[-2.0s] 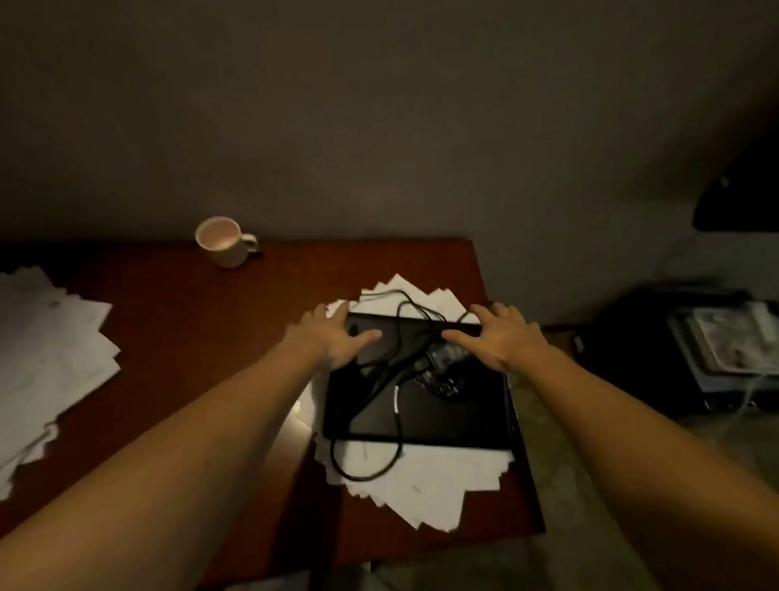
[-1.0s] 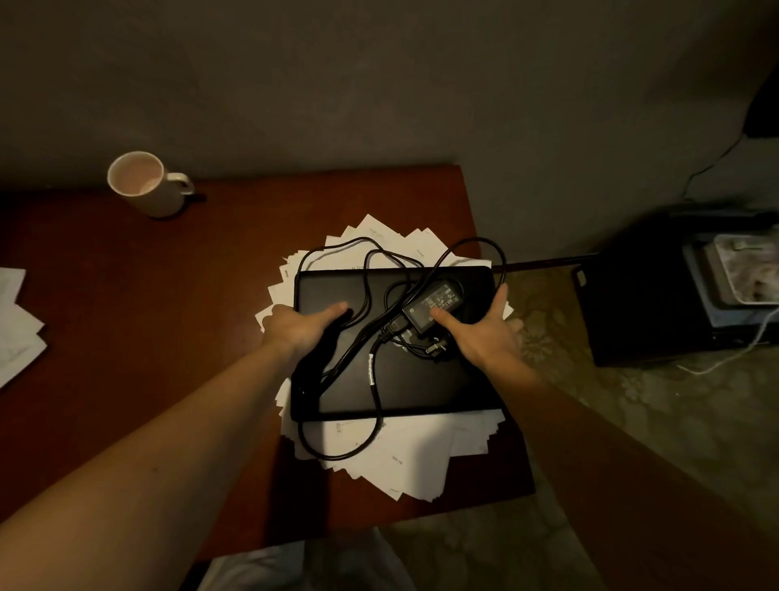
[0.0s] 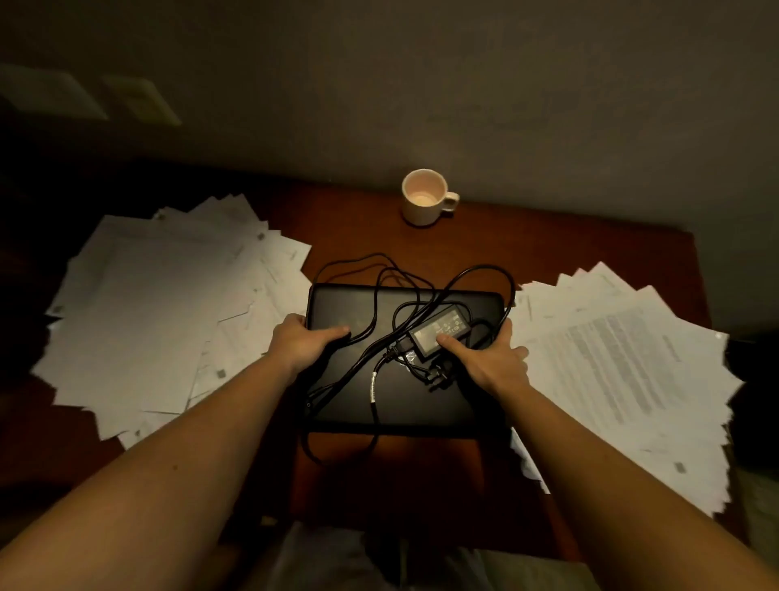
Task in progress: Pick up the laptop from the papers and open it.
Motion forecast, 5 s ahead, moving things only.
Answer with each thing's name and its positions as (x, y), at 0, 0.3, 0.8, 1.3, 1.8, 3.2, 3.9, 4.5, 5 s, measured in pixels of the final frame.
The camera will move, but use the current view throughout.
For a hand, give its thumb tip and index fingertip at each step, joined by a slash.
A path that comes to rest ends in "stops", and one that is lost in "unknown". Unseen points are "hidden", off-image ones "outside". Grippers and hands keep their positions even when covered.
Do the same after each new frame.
black laptop: (407, 359) (367, 357) stops
black laptop charger with cables: (438, 331) (398, 333) (401, 335) (388, 327) (362, 317) (184, 279) (210, 307) stops
left hand: (353, 324)/(316, 326) (309, 332)/(280, 324) (291, 362)/(277, 319) (378, 354)/(333, 329) (351, 328)/(350, 336) (194, 272)/(135, 243) (345, 344)/(326, 304) (346, 378)/(334, 328) (359, 434)/(351, 357)
right hand: (440, 335)/(508, 317) (396, 334)/(467, 321) (398, 343)/(457, 349) (391, 341)/(400, 349) (377, 311)/(376, 312) (224, 287)/(240, 260) (388, 369)/(388, 322) (383, 406)/(396, 346) (402, 437)/(416, 375)

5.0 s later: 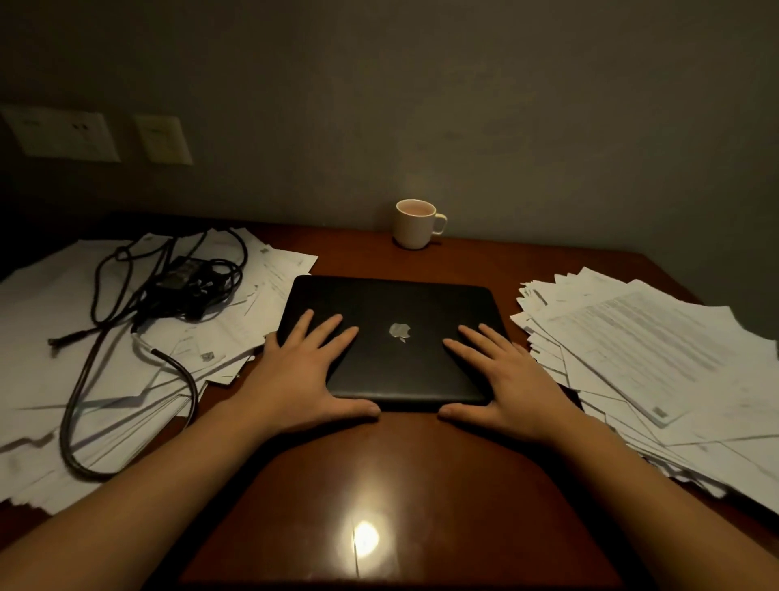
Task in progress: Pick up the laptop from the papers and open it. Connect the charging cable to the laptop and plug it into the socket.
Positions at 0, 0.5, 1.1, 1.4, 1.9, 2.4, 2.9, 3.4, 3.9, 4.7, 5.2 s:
black laptop: (396, 339) (396, 339) (404, 336) (408, 335) (411, 302) (409, 297) (400, 285) (396, 282) (400, 273) stops
left hand: (378, 407)/(356, 321) (394, 399)/(381, 326) (396, 387)/(383, 353) (400, 359)/(388, 334) (414, 170)/(410, 176) (408, 241)/(405, 167) (416, 193)/(405, 127) (408, 182)/(403, 130) (274, 226)/(272, 186) (90, 274)/(93, 289) (83, 275)/(95, 280)
right hand: (441, 407)/(441, 333) (431, 418)/(430, 346) (424, 493)/(405, 418) (424, 493)/(408, 412) (424, 480)/(407, 407) (430, 364)/(419, 342) (424, 335)/(422, 311) (417, 339)/(418, 310) (370, 323)/(370, 296) (195, 261)/(207, 270) (177, 252)/(183, 273)

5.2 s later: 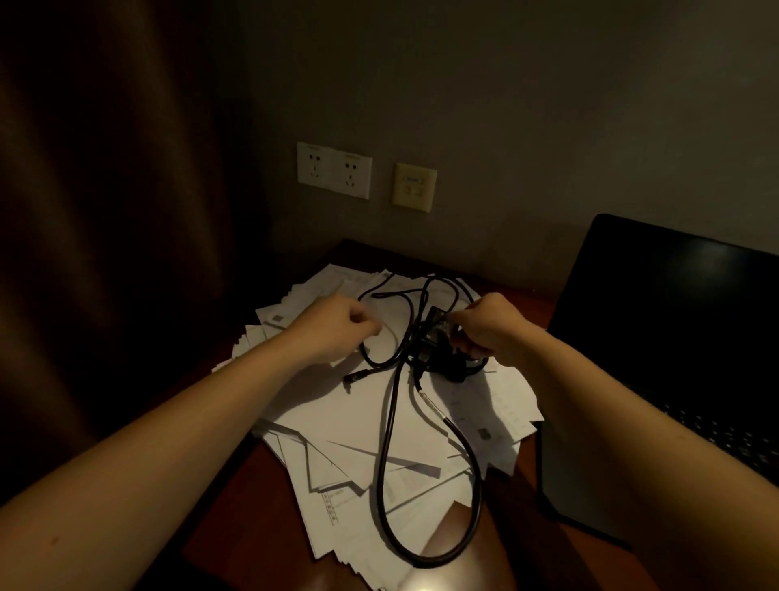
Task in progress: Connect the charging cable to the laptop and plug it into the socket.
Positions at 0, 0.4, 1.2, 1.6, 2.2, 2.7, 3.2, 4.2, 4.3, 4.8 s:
black laptop charger with cables: (432, 336) (436, 336) (443, 333) (461, 340) (496, 343) (565, 335) (592, 326) (518, 282) (517, 299) (529, 302)
left hand: (380, 320)/(382, 324) (379, 313)/(384, 311) (385, 309)/(384, 314) (388, 208)/(395, 201) (533, 189)/(519, 153) (693, 135)/(721, 123) (612, 209)/(609, 200) (458, 256)/(457, 268) (455, 287)/(445, 302) (479, 284)/(483, 279)
right hand: (451, 313)/(452, 334) (454, 279)/(448, 293) (508, 231)/(494, 227) (623, 190)/(598, 193) outside outside outside outside outside outside

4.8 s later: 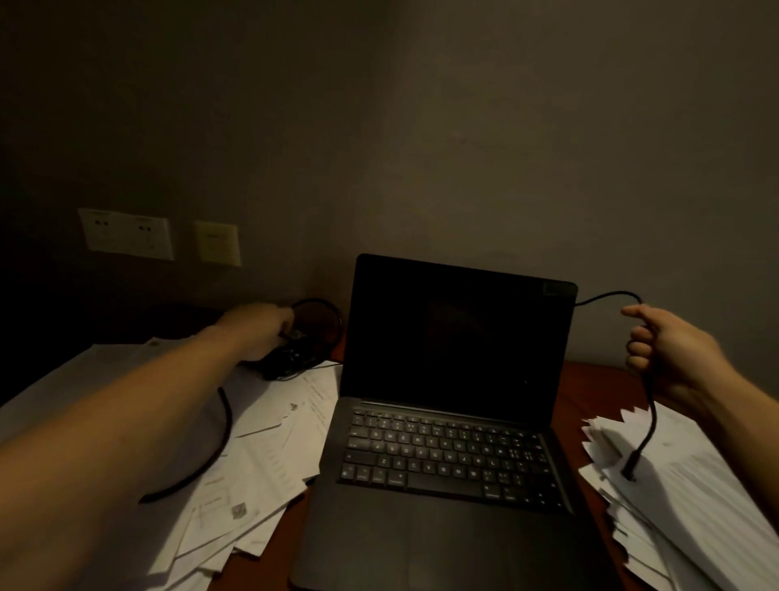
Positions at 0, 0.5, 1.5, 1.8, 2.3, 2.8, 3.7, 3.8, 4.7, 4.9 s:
black laptop charger with cables: (290, 352) (287, 326) (320, 329) (330, 327) (340, 345) (340, 341) (355, 353) (355, 355) (372, 367) (363, 363)
left hand: (279, 335)/(287, 328) (245, 243)/(247, 254) (359, 237)/(352, 238) (370, 201)/(360, 186) (444, 276)/(436, 248) (363, 251)/(351, 232) (652, 504)/(645, 509) (659, 506)/(650, 519) (590, 449)/(580, 437) (574, 481)/(558, 439)
right hand: (640, 311)/(620, 311) (631, 316)/(610, 316) (615, 304)/(600, 305) (649, 303)/(633, 300) (653, 329)/(651, 329) (659, 335)/(652, 338) (667, 381)/(663, 387) (675, 390)/(658, 404) (647, 478)/(625, 458) (615, 480)/(595, 460)

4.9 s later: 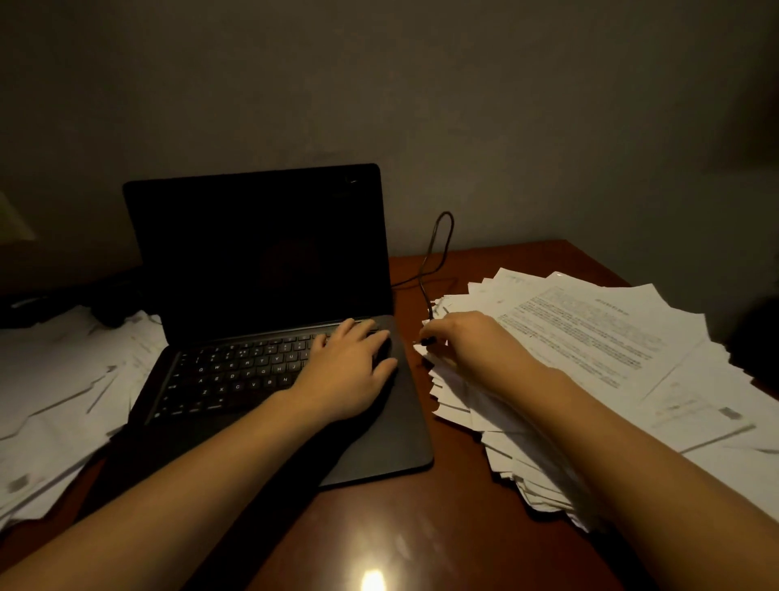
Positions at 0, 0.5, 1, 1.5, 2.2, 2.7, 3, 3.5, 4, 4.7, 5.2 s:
right hand: (426, 342)/(414, 330) (414, 338)/(404, 329) (415, 337)/(405, 323) (416, 344)/(404, 329) (426, 339)/(414, 320) (424, 330)/(408, 312) (415, 340)/(404, 328) (411, 339)/(401, 332) stops

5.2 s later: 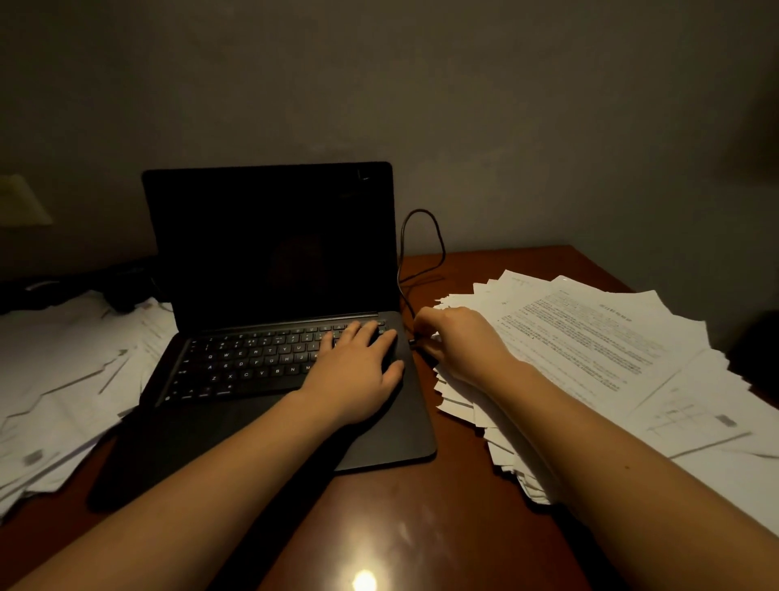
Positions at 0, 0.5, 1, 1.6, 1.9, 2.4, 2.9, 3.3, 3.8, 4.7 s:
black laptop charger with cables: (125, 280) (133, 276) (133, 276) (133, 276) (124, 269) (114, 268) (118, 269) (110, 267) (125, 271) (102, 265)
left hand: (401, 357)/(393, 322) (378, 361)/(371, 325) (169, 370)/(170, 329) outside/(10, 333) (32, 344)/(43, 317) (33, 316)/(44, 296) (63, 279)/(70, 290) (19, 293)/(20, 304) (3, 316)/(10, 294) (32, 310)/(51, 285)
right hand: (417, 336)/(413, 327) (400, 333)/(418, 320) (225, 375)/(238, 318) (98, 330)/(98, 311) (119, 300)/(115, 288) (114, 281)/(114, 271) (112, 335)/(103, 321) (114, 255)/(111, 257) (128, 295)/(138, 285) (82, 222)/(75, 198)

